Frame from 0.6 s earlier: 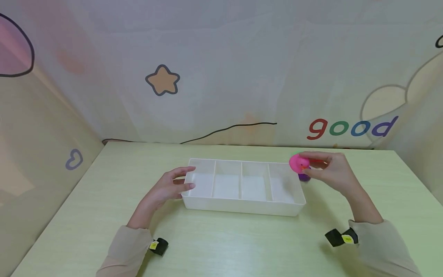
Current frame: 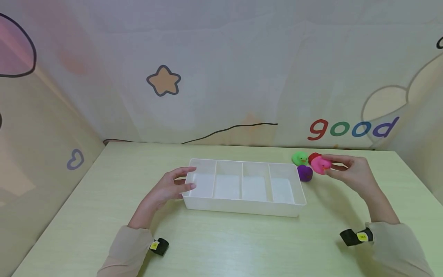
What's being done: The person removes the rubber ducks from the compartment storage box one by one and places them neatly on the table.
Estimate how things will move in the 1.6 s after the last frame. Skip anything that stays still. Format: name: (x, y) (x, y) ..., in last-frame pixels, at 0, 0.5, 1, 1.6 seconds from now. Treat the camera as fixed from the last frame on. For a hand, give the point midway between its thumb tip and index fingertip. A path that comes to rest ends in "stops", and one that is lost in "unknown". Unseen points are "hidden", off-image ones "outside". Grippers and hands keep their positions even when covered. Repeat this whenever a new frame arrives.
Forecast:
pink rubber duck: (320, 165) (323, 170) (322, 174) (321, 175)
right hand: (319, 162) (321, 166) (320, 169) (318, 171)

